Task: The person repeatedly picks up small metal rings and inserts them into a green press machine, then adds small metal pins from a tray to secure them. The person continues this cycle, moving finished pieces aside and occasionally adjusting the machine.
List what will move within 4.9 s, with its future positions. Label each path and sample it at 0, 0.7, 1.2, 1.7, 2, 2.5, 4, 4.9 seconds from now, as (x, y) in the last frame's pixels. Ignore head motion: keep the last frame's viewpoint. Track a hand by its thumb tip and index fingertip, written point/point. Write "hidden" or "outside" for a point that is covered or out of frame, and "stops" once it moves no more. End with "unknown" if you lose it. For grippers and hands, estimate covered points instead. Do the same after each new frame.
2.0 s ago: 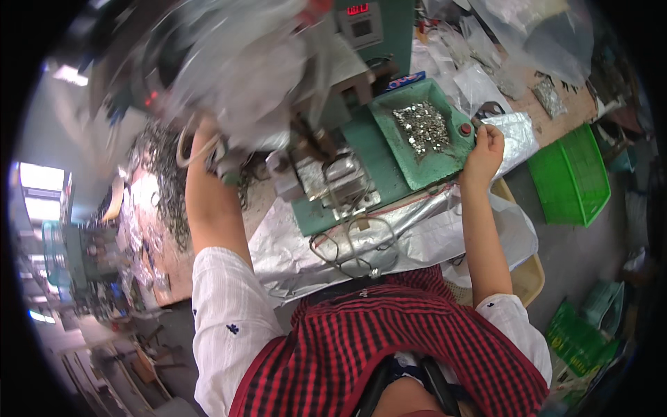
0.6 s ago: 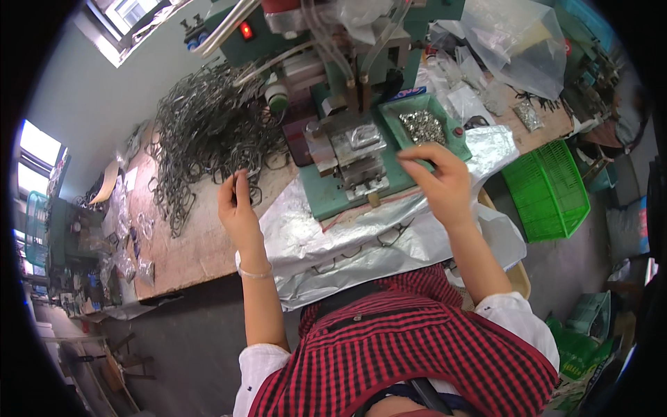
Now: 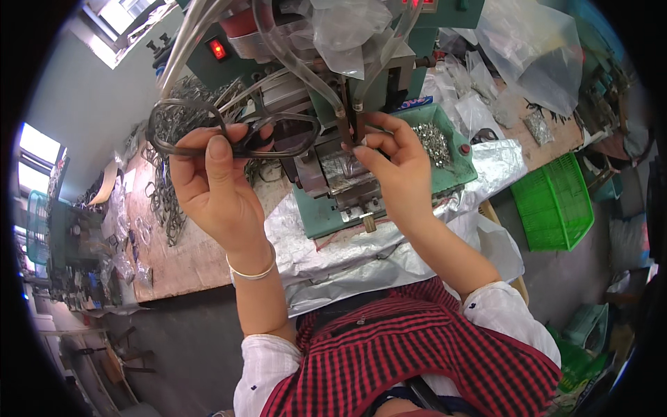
dark eyeglass frame: (231, 131) (381, 212) (368, 214) (378, 206) (378, 206) (378, 206) hidden hidden
dark eyeglass frame: hidden hidden hidden hidden hidden (247, 195) (377, 209) (377, 209)
left hand: (213, 149)/(209, 139) (371, 210)/(377, 210) (348, 243)/(350, 233) (215, 193)/(215, 184) (235, 202)/(235, 193) (239, 194)/(238, 194) (254, 245)/(244, 238) (231, 192)/(226, 188)
right hand: (356, 158)/(366, 115) (434, 142)/(436, 138) (416, 141)/(415, 140) (418, 135)/(415, 127) (463, 176)/(462, 168) (364, 152)/(370, 117) (455, 139)/(454, 136) (389, 152)/(389, 132)

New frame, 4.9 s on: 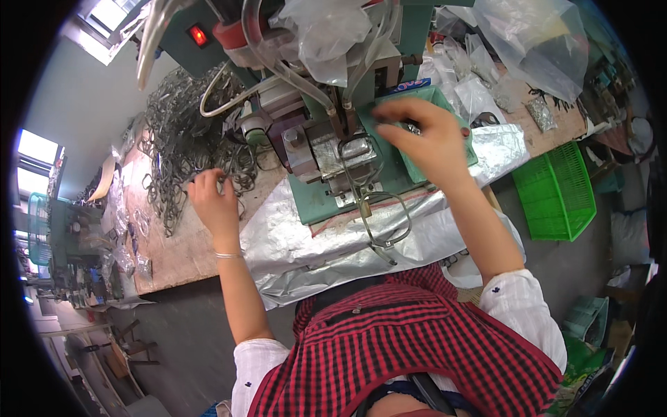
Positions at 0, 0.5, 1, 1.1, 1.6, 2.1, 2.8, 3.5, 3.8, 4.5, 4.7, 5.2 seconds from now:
dark eyeglass frame: (217, 179) (206, 116) (373, 192) (374, 190) (376, 190) (376, 190) (376, 190) hidden hidden hidden hidden hidden
dark eyeglass frame: hidden hidden hidden hidden hidden hidden (201, 178) (375, 189) stops
left hand: (226, 179)/(221, 174) (201, 142)/(187, 135) (358, 199)/(366, 201) (360, 197)/(368, 199) (177, 232)/(170, 228) (209, 191)/(211, 201) (193, 186)/(186, 173) (362, 199)/(368, 199) (353, 233)/(357, 224) (233, 184)/(241, 175) (212, 179)/(215, 167) (211, 176)/(204, 170)
right hand: (385, 135)/(385, 115) (351, 133)/(355, 98) (425, 129)/(430, 122) (417, 117)/(422, 112) (444, 123)/(442, 117) (458, 152)/(459, 144) (351, 133)/(358, 96) (420, 136)/(421, 126) (428, 117)/(429, 110) (451, 150)/(451, 142) (443, 154)/(439, 144) (358, 131)/(361, 98)

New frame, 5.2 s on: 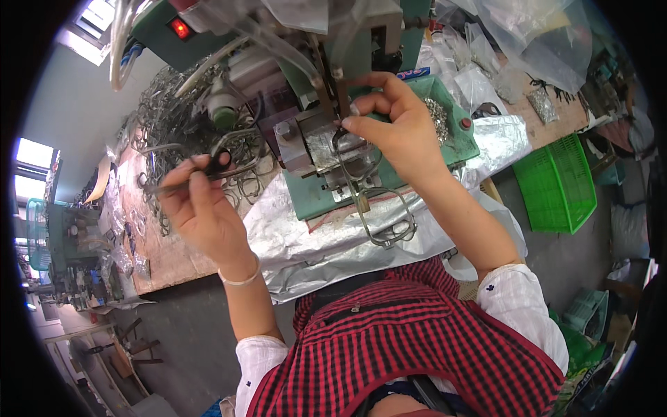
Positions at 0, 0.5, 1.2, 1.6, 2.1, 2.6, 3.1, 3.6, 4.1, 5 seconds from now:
dark eyeglass frame: (203, 165) (358, 186) (372, 185) (372, 185) (372, 185) hidden hidden hidden hidden hidden
dark eyeglass frame: hidden hidden hidden hidden (216, 172) (202, 137) (184, 158) (202, 123) (194, 119) (369, 185)
left hand: (198, 176)/(191, 171) (339, 197)/(343, 193) (163, 236)/(153, 228) (244, 145)/(229, 139) (216, 171)/(212, 167) (167, 140)/(190, 120) (215, 178)/(180, 160) (205, 155)/(191, 154) (194, 146)/(177, 138) (353, 202)/(364, 196)
right hand: (350, 122)/(353, 87) (416, 120)/(419, 105) (438, 115)/(441, 110) (423, 114)/(422, 108) (377, 122)/(375, 100) (336, 132)/(342, 86) (427, 118)/(428, 103) (421, 96)/(418, 92) (338, 130)/(349, 87) (422, 132)/(427, 120)

